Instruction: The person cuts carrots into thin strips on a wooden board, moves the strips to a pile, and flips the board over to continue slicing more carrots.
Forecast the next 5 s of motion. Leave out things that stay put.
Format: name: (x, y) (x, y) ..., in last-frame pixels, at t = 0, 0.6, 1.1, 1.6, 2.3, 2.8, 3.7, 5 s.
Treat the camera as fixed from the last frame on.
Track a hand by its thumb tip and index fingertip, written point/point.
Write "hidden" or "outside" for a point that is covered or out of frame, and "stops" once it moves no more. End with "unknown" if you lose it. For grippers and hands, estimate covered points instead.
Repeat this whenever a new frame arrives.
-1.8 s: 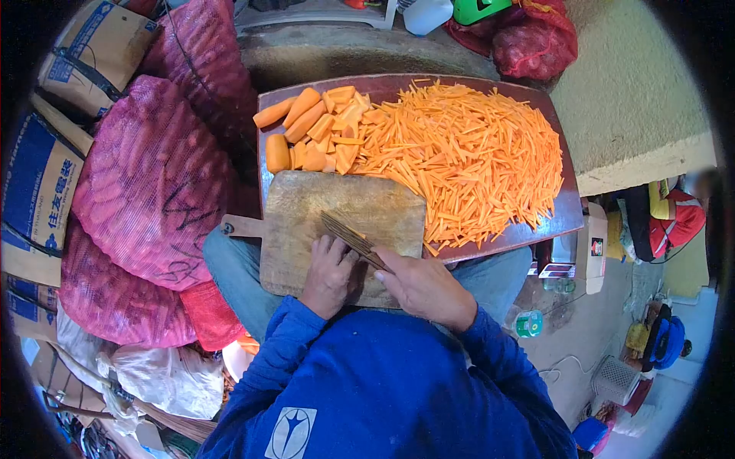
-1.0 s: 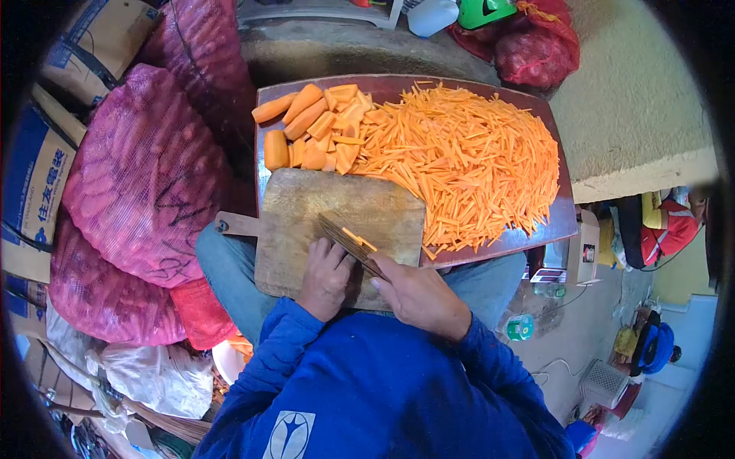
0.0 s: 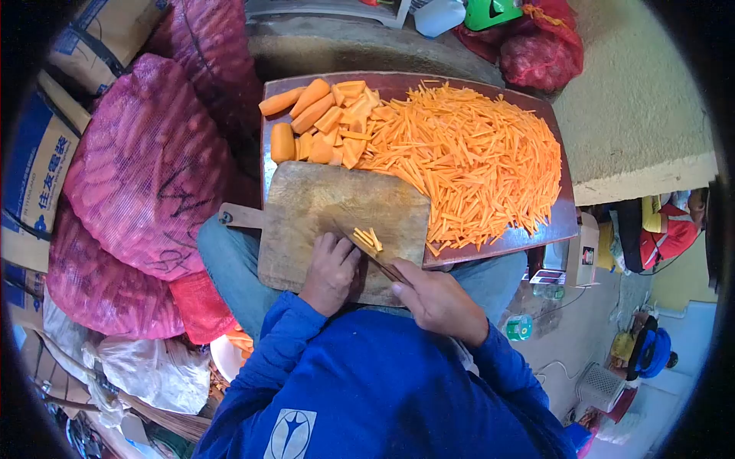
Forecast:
kitchen knife: (373, 256) (358, 244) (359, 247) (376, 234) (424, 193) (432, 227) (433, 203) (397, 235)
left hand: (353, 267)/(358, 249) (355, 267)/(360, 249) (355, 264)/(357, 248) (355, 259)/(356, 247) (351, 253)/(351, 251) (414, 222)/(408, 204) (360, 175)/(350, 164) (357, 156)/(353, 144)
right hand: (391, 288)/(392, 264) (380, 280)/(380, 257) (378, 281)/(379, 258) (398, 267)/(389, 245) (429, 215)/(434, 195) (426, 262)/(440, 251) (441, 237)/(450, 231) (408, 276)/(416, 263)

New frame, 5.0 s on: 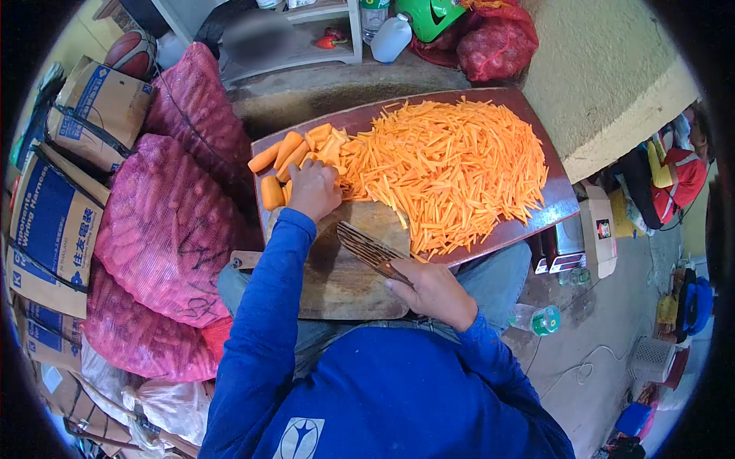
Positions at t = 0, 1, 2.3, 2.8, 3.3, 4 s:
kitchen knife: (373, 251) (376, 251) (372, 253) (371, 256) (369, 256) (364, 275)
flat carrot slice: hidden hidden (305, 233) (298, 227) (351, 262) (351, 261)
left hand: (336, 191)/(331, 181) (321, 202)/(322, 192) (307, 245)/(294, 221) (304, 237)/(291, 217) (356, 280)/(350, 264) (354, 286)/(354, 267)
right hand: (389, 287)/(397, 273) (394, 285)/(400, 273) (391, 278)/(388, 265) (391, 281)/(388, 267) (389, 280)/(384, 264) (387, 312)/(383, 283)

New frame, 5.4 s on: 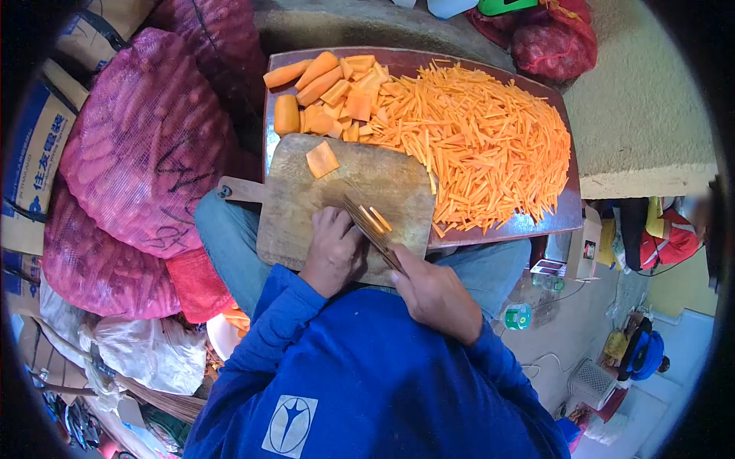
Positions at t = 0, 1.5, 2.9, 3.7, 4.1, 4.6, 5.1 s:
kitchen knife: (372, 235) (356, 227) (365, 232) (374, 238) (425, 167) (423, 187) (441, 196)
left hand: (361, 243)/(368, 224) (354, 251)/(361, 231) (355, 243)/(356, 227) (332, 214)/(328, 211) (327, 174)/(323, 151) (409, 288)/(423, 274) (391, 228)/(402, 217)
right hand: (393, 279)/(393, 247) (378, 268)/(375, 239) (385, 267)/(382, 241) (401, 273)/(393, 257) (437, 193)/(437, 179) (442, 219)/(433, 211) (452, 235)/(458, 211)

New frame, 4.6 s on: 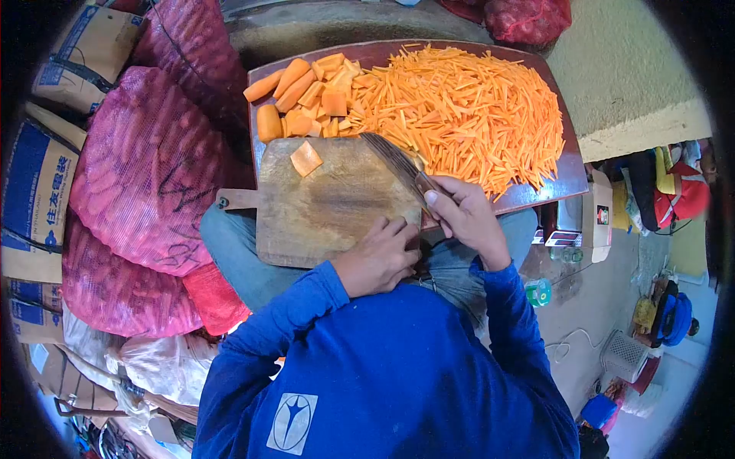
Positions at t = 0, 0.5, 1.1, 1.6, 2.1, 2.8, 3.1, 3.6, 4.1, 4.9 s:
kitchen knife: (402, 168) (419, 173) (420, 195) (408, 193) (410, 199) (407, 155) (404, 174) (383, 200) (376, 210) (362, 215)
square carrot slice: (305, 158) (305, 158) (305, 158) (305, 158) (305, 158) (307, 162) (309, 162) (354, 219) (355, 212) (358, 210)
left hand: (406, 272)/(418, 256) (381, 215)/(390, 201) (412, 172)/(416, 137) (399, 156)/(400, 119) (413, 172)/(415, 132) (323, 180)/(310, 146) (319, 174)/(310, 146) (360, 232)/(353, 207) (360, 231)/(355, 213) (356, 236)/(361, 210)
right hand: (425, 196)/(418, 190) (436, 210)/(440, 185) (424, 231)/(432, 212) (418, 232)/(428, 216) (417, 233)/(421, 212) (427, 189)/(428, 163) (426, 204)/(425, 181) (407, 234)/(402, 213) (403, 246)/(397, 217) (384, 260)/(383, 224)

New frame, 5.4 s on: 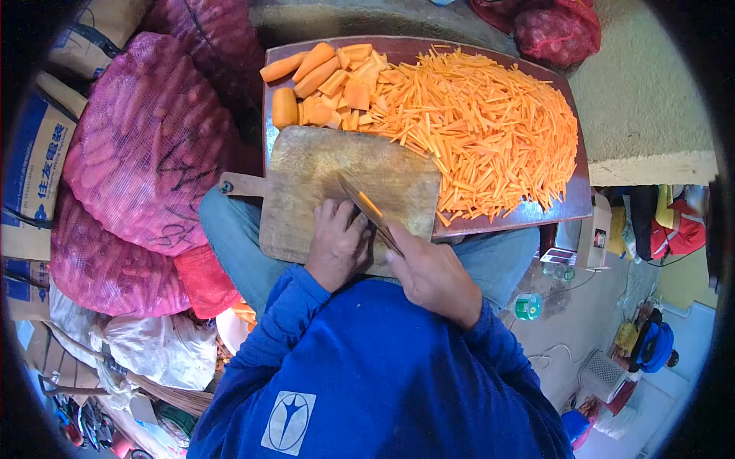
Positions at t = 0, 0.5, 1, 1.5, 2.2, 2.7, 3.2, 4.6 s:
kitchen knife: (370, 213) (376, 233) (364, 216) (372, 241) (367, 240) (373, 236) (426, 143) (440, 212)
left hand: (363, 235)/(368, 213) (363, 239)/(367, 220) (358, 239)/(364, 221) (353, 245)/(358, 226) (351, 248)/(355, 230) (345, 227)/(341, 221) (356, 236)/(354, 231) (249, 218)/(254, 183)
right hand: (387, 259)/(388, 225) (395, 275)/(395, 243) (384, 260)/(383, 225) (391, 280)/(392, 246) (384, 273)/(382, 240) (398, 277)/(390, 244) (442, 171)/(438, 147) (453, 257)/(461, 226)

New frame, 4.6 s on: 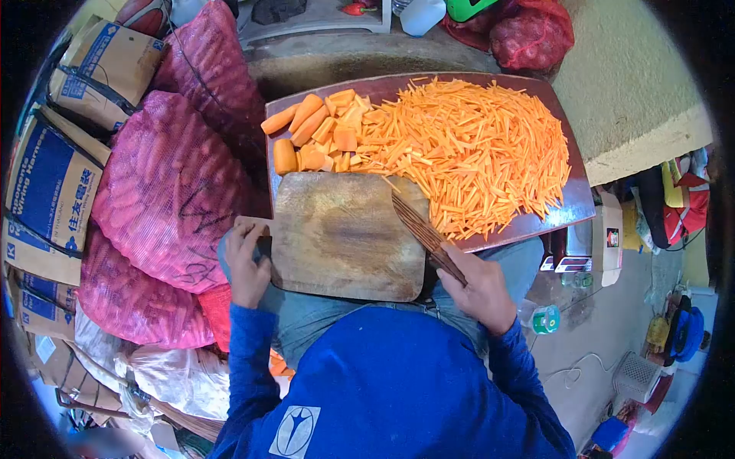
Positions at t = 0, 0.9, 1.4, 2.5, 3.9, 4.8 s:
kitchen knife: (425, 235) (414, 188) (448, 180) (499, 232) (447, 246) (457, 245)
wooden cutting board: (349, 235) (347, 235) (342, 222) (358, 172) stops
left hand: (261, 254)/(262, 224) (319, 291)/(334, 262) (293, 258)/(312, 227) (296, 170)/(324, 139) (291, 167)/(313, 143) (292, 169)/(315, 143)
right hand: (443, 276)/(446, 245) (440, 225)/(437, 195) (462, 217)/(465, 190) (513, 264)/(514, 241) (452, 271)/(453, 251) (463, 265)/(464, 248)

